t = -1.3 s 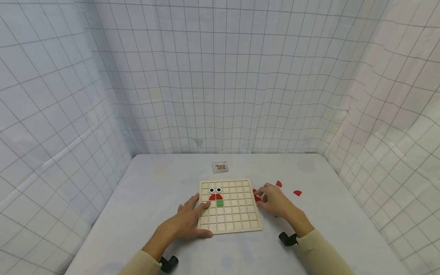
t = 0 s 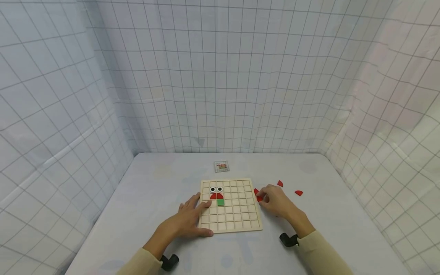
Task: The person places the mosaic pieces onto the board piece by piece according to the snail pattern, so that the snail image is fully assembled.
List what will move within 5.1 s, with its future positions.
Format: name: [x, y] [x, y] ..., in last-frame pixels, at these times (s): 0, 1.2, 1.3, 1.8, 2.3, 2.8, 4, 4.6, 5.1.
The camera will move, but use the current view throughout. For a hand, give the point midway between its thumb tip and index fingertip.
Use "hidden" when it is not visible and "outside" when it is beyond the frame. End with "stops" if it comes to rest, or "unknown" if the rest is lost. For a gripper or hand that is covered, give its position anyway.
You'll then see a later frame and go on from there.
red quarter-circle mosaic piece: [260, 199] [243, 205] [240, 206] [227, 211] [222, 210] stops
right hand: [252, 200] [236, 206] [234, 208] [220, 213] [214, 213] [214, 212] [215, 210] [229, 205] [245, 195]

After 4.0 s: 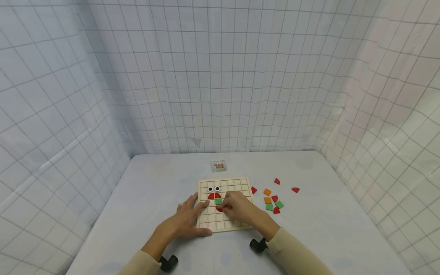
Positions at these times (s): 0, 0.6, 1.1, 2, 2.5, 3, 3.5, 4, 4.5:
red quarter-circle mosaic piece: [254, 190] [254, 190] [254, 190] [254, 190] [254, 190] [254, 188] [248, 187] [239, 191] [231, 192]
right hand: [213, 209] [227, 204] [243, 193] [246, 190] [246, 191] [246, 188] [238, 188] [230, 193] [223, 191]

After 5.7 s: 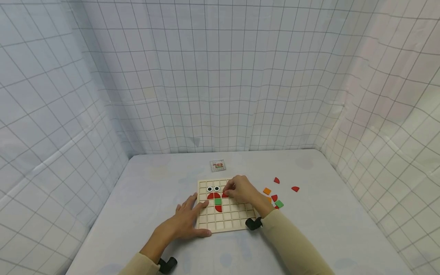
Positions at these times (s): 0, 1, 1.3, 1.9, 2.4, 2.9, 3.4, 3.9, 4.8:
red quarter-circle mosaic piece: [276, 180] [276, 180] [276, 180] [276, 180] [276, 180] [276, 179] [275, 180] [270, 179] [242, 186]
right hand: [217, 192] [218, 192] [226, 188] [256, 178] [269, 178] [267, 180] [266, 180] [262, 180] [236, 188]

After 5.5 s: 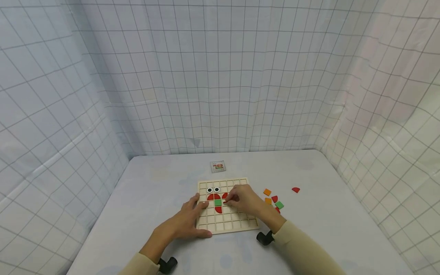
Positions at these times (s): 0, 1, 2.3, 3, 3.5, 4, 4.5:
right hand: [220, 203] [218, 205] [219, 203] [240, 198] [257, 192] stops

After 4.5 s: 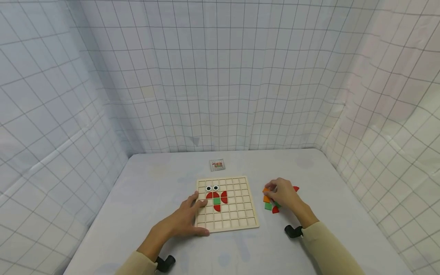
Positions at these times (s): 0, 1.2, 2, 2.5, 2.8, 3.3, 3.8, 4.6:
orange square mosaic piece: [266, 190] [254, 189] [235, 194] [233, 193] stops
right hand: [258, 191] [245, 189] [228, 194] [225, 194] [225, 194] [224, 194] [224, 194] [235, 194]

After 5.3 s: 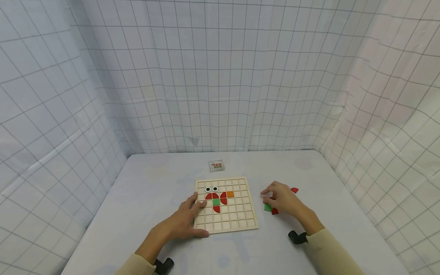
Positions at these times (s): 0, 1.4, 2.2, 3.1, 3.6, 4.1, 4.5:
orange square mosaic piece: [266, 200] [264, 199] [256, 198] [236, 202] [233, 202] stops
right hand: [255, 198] [256, 200] [248, 199] [228, 203] stops

